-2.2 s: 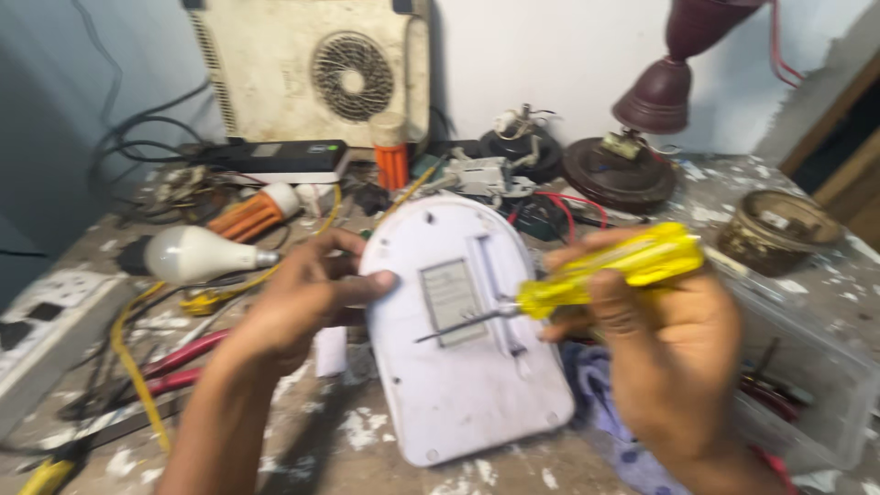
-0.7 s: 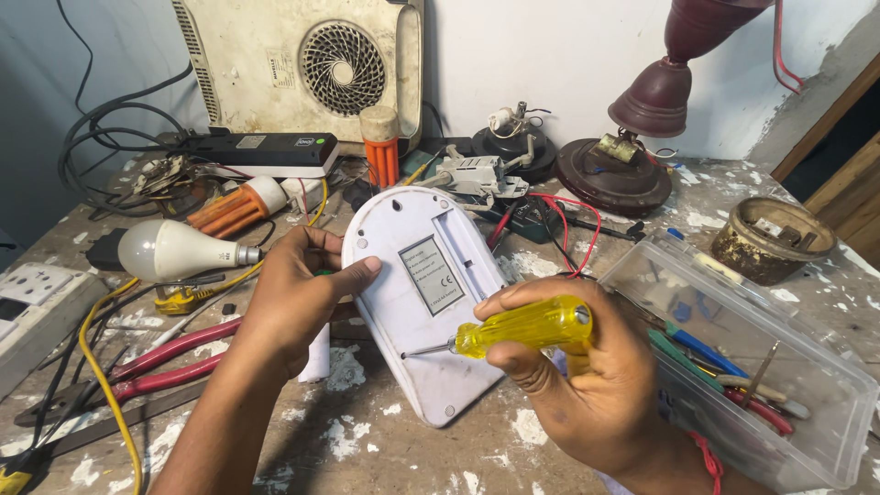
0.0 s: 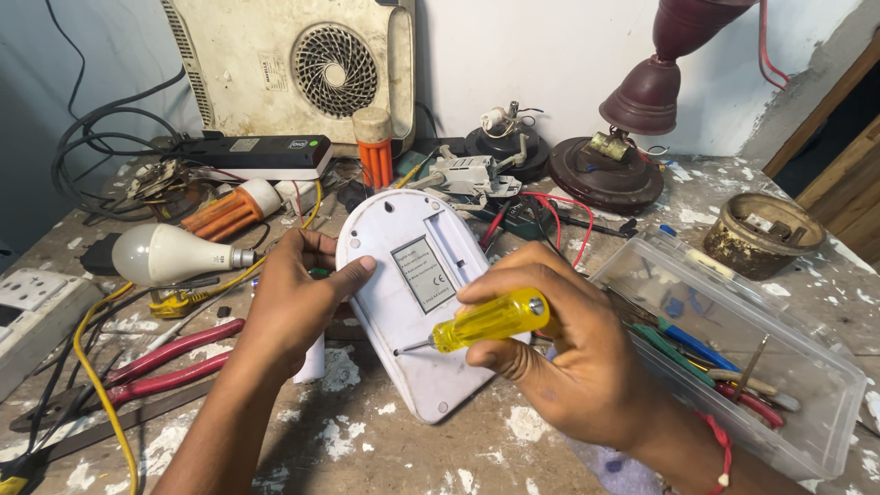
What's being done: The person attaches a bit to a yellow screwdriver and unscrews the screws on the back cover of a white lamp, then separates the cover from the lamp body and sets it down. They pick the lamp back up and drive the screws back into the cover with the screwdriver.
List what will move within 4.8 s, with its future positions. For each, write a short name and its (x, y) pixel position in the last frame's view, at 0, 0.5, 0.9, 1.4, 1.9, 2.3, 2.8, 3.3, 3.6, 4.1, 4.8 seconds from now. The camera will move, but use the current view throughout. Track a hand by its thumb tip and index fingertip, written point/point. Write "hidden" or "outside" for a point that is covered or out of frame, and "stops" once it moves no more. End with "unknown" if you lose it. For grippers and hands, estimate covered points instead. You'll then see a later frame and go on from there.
yellow screwdriver: (474, 325) (467, 302) (452, 280) (444, 293) (448, 304) (445, 318) (445, 318) (443, 337) (447, 324) (426, 334) (436, 317)
right hand: (471, 358)/(468, 292) (470, 321)/(468, 219) (432, 309)/(439, 200) (445, 321)/(437, 198) (468, 327)/(442, 255) (464, 339)/(440, 286) (456, 362)/(452, 281) (488, 345)/(431, 309) (466, 363)/(435, 295) (437, 367)/(430, 292) (425, 350)/(437, 270)

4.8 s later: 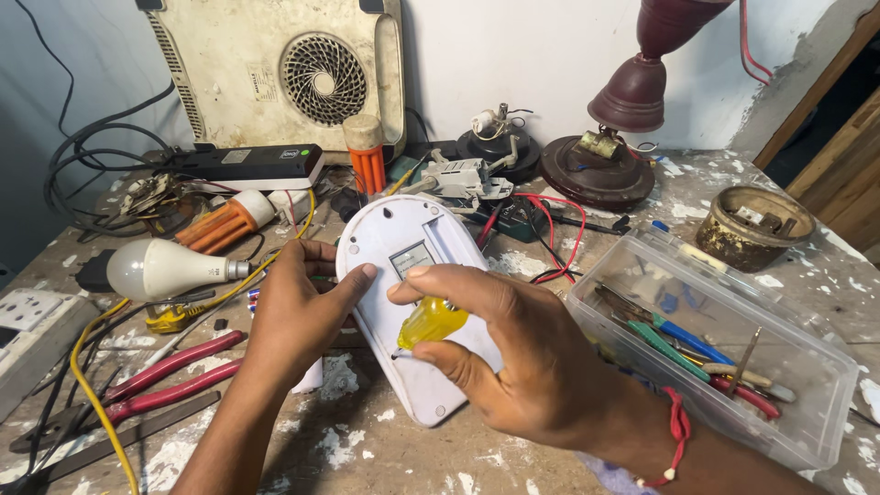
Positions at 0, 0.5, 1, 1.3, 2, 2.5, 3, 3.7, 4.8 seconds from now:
yellow screwdriver: (429, 325) (447, 337) (447, 338) (447, 339) (461, 331) (446, 327) (436, 334) (440, 322) (456, 325)
right hand: (420, 357)/(428, 279) (434, 375)/(429, 286) (453, 365)/(431, 307) (444, 382)/(425, 299) (448, 359)/(431, 297) (471, 333)/(458, 283) (447, 358)/(458, 301) (454, 332)/(467, 287) (467, 301)/(462, 242)

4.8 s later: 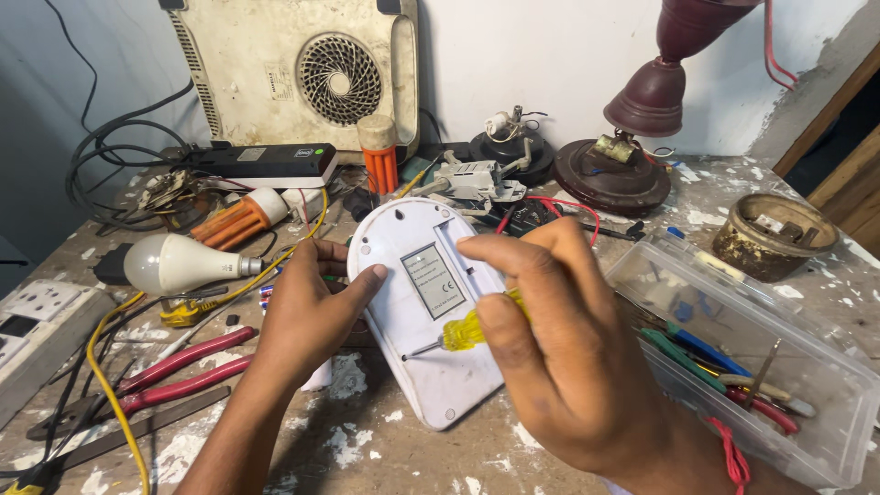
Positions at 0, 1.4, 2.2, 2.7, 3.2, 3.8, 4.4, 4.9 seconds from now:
yellow screwdriver: (466, 330) (484, 327) (490, 330) (487, 334) (493, 357) (496, 338) (493, 318) (478, 345)
right hand: (478, 306)/(474, 247) (464, 351)/(510, 282) (484, 320)/(507, 270) (498, 349)/(505, 295) (506, 368)/(497, 323) (504, 356)/(503, 278) (522, 331)/(497, 276) (488, 338)/(501, 296)

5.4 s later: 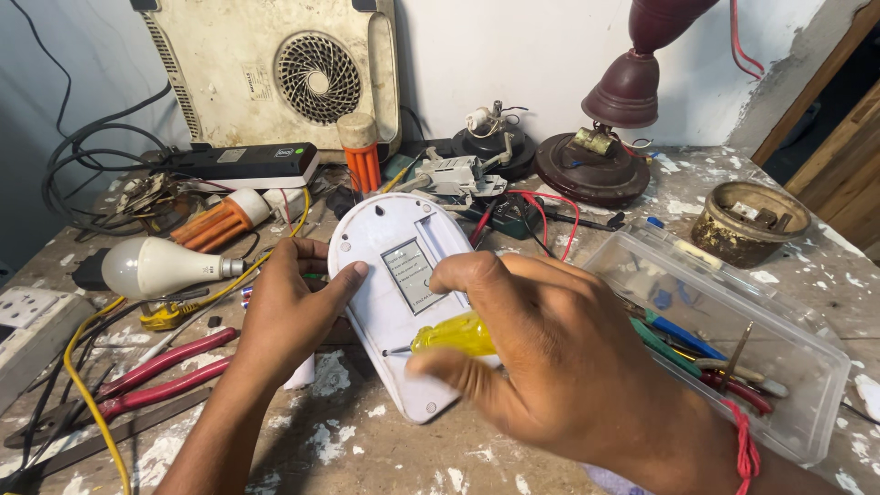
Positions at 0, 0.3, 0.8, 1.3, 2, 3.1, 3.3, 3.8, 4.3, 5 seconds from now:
yellow screwdriver: (448, 337) (447, 343) (449, 335) (444, 343) (447, 341) (448, 326) (445, 340) (449, 316) (441, 318) (433, 309)
right hand: (430, 356)/(450, 287) (442, 370)/(465, 288) (444, 355)/(473, 293) (423, 366)/(462, 308) (439, 362)/(464, 298) (429, 347)/(457, 287) (447, 359)/(461, 307) (446, 339)/(460, 264) (448, 334)/(426, 230) (446, 317)/(423, 241)

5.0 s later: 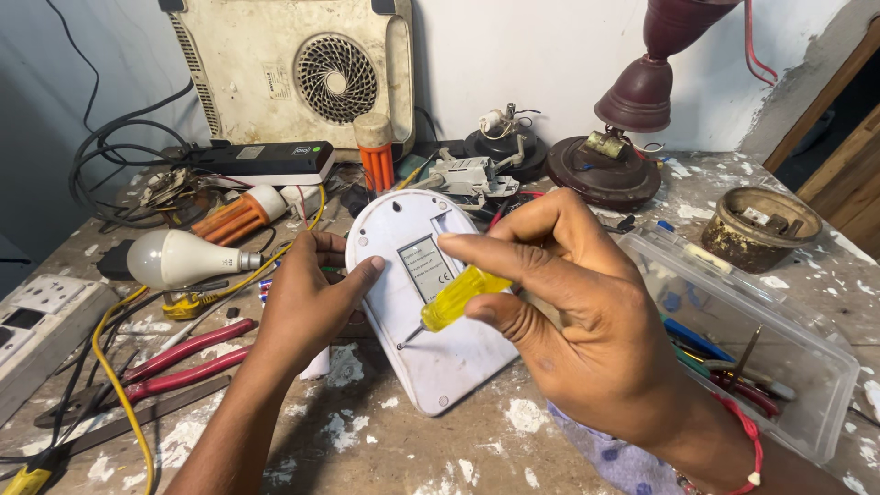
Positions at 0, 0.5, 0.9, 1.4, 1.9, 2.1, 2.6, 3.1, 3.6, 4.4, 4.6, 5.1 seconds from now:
white rechargeable lamp: (429, 298) (429, 300) (430, 301) (431, 301) (430, 300) (430, 300) (431, 299) (433, 298) (436, 302) (448, 282) (444, 278) (433, 285)
yellow screwdriver: (455, 300) (451, 294) (454, 283) (453, 286) (455, 293) (453, 292) (460, 292) (476, 302) (490, 291) (509, 290) (506, 291) (504, 313)
left hand: (380, 264)/(344, 252) (378, 264)/(343, 253) (378, 265)/(345, 256) (380, 264)/(345, 254) (378, 265)/(345, 255) (379, 264)/(346, 255) (378, 266)/(343, 253) (378, 263)/(346, 250) (381, 273)/(364, 248) (378, 275)/(371, 236) (378, 282)/(371, 233) (360, 299)/(357, 237)
right hand: (467, 308)/(447, 236) (481, 277)/(455, 231) (475, 291)/(463, 198) (492, 277)/(462, 208) (479, 296)/(459, 223) (455, 314)/(445, 225) (477, 286)/(469, 220) (486, 302)/(490, 251) (492, 267)/(514, 230) (516, 261)/(533, 212) (511, 266)/(530, 212) (510, 288)/(524, 226)

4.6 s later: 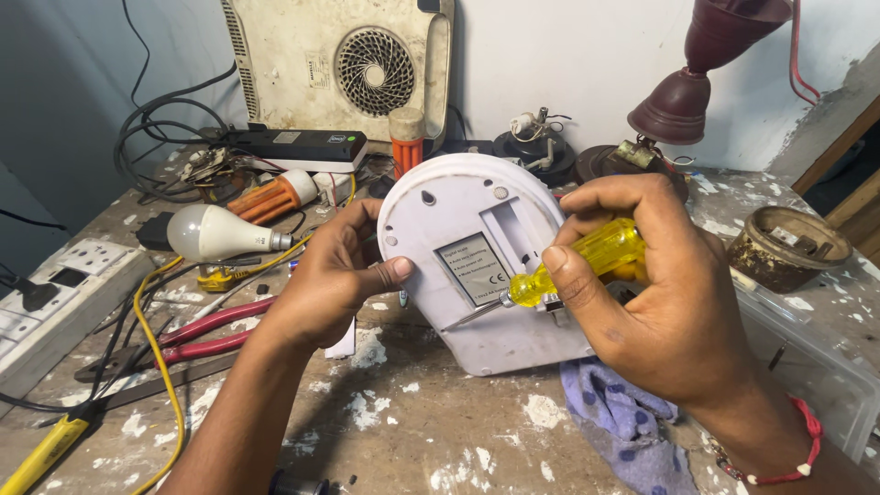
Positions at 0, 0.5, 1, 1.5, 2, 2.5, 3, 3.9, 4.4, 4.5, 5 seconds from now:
white rechargeable lamp: (477, 267) (467, 273) (456, 279) (451, 282) (450, 248) (412, 242) (408, 239) (402, 235) (422, 238) (426, 242) (462, 255)
yellow screwdriver: (547, 278) (547, 298) (542, 320) (538, 338) (541, 283) (497, 289) (489, 285) (516, 325) (525, 361) (523, 368) (621, 329)
left hand: (414, 266)/(410, 219) (397, 280)/(397, 221) (391, 296)/(385, 240) (389, 298)/(384, 242) (380, 221)/(370, 186) (363, 204)/(342, 181) (357, 204)/(333, 186) (370, 208)/(336, 181) (391, 225)/(354, 183) (396, 232)/(360, 187) (450, 290)/(413, 260)
right hand: (555, 255)/(577, 204) (554, 274)/(574, 216) (546, 297)/(559, 240) (540, 308)/(553, 249) (549, 273)/(595, 226) (497, 307)/(539, 258) (486, 305)/(523, 257) (537, 343)/(567, 269) (536, 386)/(557, 318) (539, 373)/(543, 323) (637, 324)/(621, 309)

